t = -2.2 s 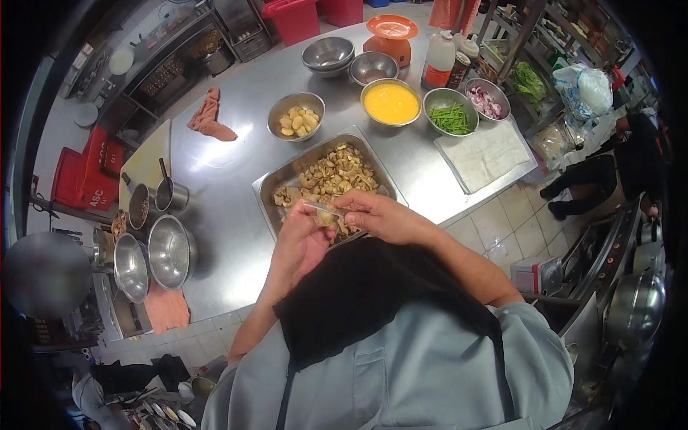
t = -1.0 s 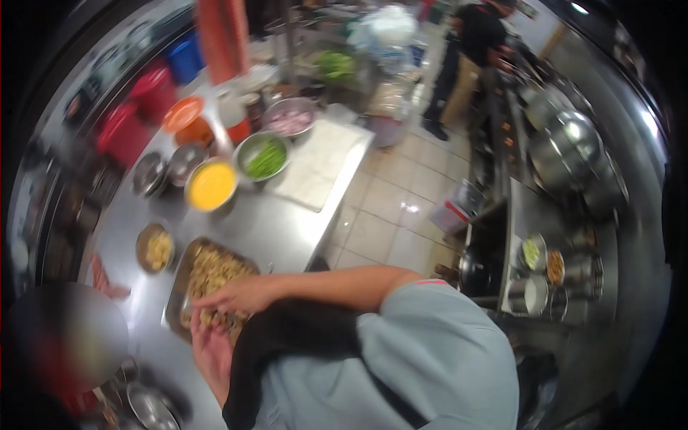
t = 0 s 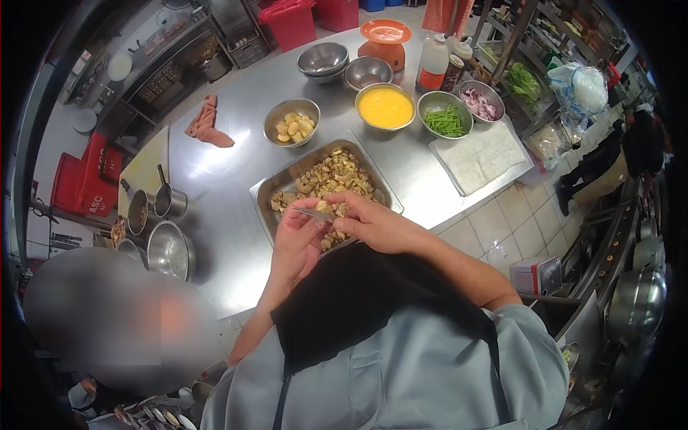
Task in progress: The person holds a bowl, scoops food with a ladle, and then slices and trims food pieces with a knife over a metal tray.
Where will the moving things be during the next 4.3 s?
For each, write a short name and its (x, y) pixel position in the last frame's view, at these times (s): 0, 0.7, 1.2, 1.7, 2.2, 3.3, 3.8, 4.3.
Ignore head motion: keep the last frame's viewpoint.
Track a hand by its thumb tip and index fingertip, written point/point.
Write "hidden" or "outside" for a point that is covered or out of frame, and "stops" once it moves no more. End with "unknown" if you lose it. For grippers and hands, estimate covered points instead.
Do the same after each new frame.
small metal knife: (326, 217) (331, 209) (329, 202) (326, 215) (331, 205) (334, 202) (332, 204) (324, 213)
right hand: (337, 222)/(328, 201) (341, 219)/(326, 207) (349, 212)/(330, 188) (338, 222)/(326, 196) (340, 215)/(328, 202) (343, 213)/(329, 197) (345, 215)/(330, 203) (336, 221)/(323, 202)

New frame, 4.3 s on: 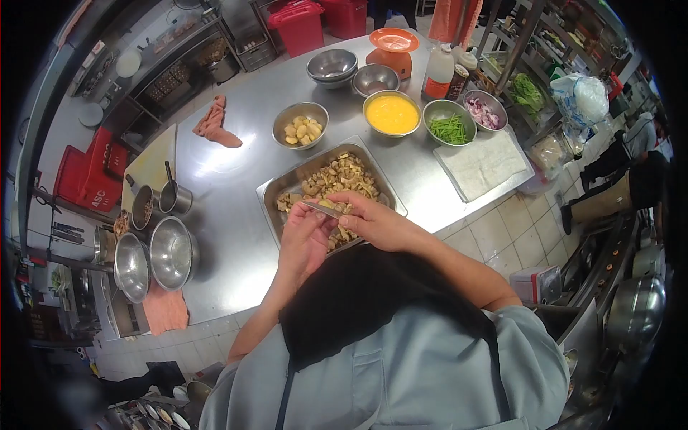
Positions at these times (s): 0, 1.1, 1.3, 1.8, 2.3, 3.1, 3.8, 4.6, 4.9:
small metal knife: (331, 212) (334, 211) (344, 203) (357, 197) (374, 195) (374, 206) (374, 197) (381, 177) (375, 182)
small peeled ginger piece: (327, 205) (322, 214) (323, 208) (313, 191) hidden hidden hidden hidden hidden
large knobby ginger root: hidden hidden hidden hidden (308, 207) (282, 210) (312, 184) stops
left hand: (317, 213)/(315, 201) (321, 216)/(316, 205) (316, 212)/(316, 201) (306, 190)/(306, 184) (305, 184)/(303, 174) (261, 211)/(277, 206) (330, 226)/(320, 214) (363, 219)/(359, 213) (365, 217)/(362, 207)
right hand: (343, 220)/(331, 202) (346, 217)/(330, 206) (351, 210)/(334, 194) (362, 207)/(352, 189) (378, 208)/(371, 182) (377, 214)/(369, 209) (382, 202)/(375, 205) (386, 183)/(377, 183) (379, 189)/(368, 187)

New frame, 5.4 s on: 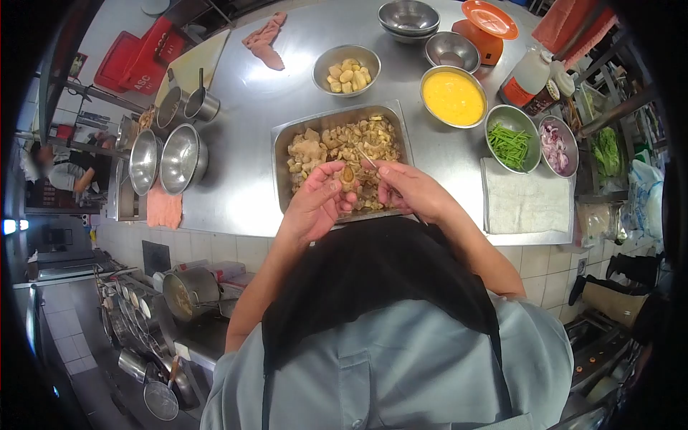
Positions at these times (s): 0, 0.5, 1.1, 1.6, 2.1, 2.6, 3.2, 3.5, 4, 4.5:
small metal knife: (374, 164) (344, 184) (344, 190) (345, 186) (352, 181) (386, 159) (392, 161) (402, 151) (395, 160) (376, 163)
unpeeled ginger chunk: hidden hidden hidden hidden hidden hidden (332, 214) (342, 204) (358, 188) (355, 175)
left hand: (335, 183)/(342, 166) (338, 187)/(330, 168) (331, 187)/(333, 174) (334, 186)/(334, 169) (333, 180)/(336, 169) (326, 206)/(324, 199) (338, 226)/(335, 211) (365, 197)/(378, 176) (352, 193)/(359, 185) (352, 180)/(358, 162)
right hand: (382, 172)/(366, 167) (358, 194)/(349, 169) (358, 198)/(346, 172) (357, 196)/(350, 173) (363, 189)/(350, 178) (394, 166)/(382, 160) (399, 169)/(394, 160) (405, 161)/(401, 150) (403, 170)/(399, 163) (386, 175)/(378, 174)

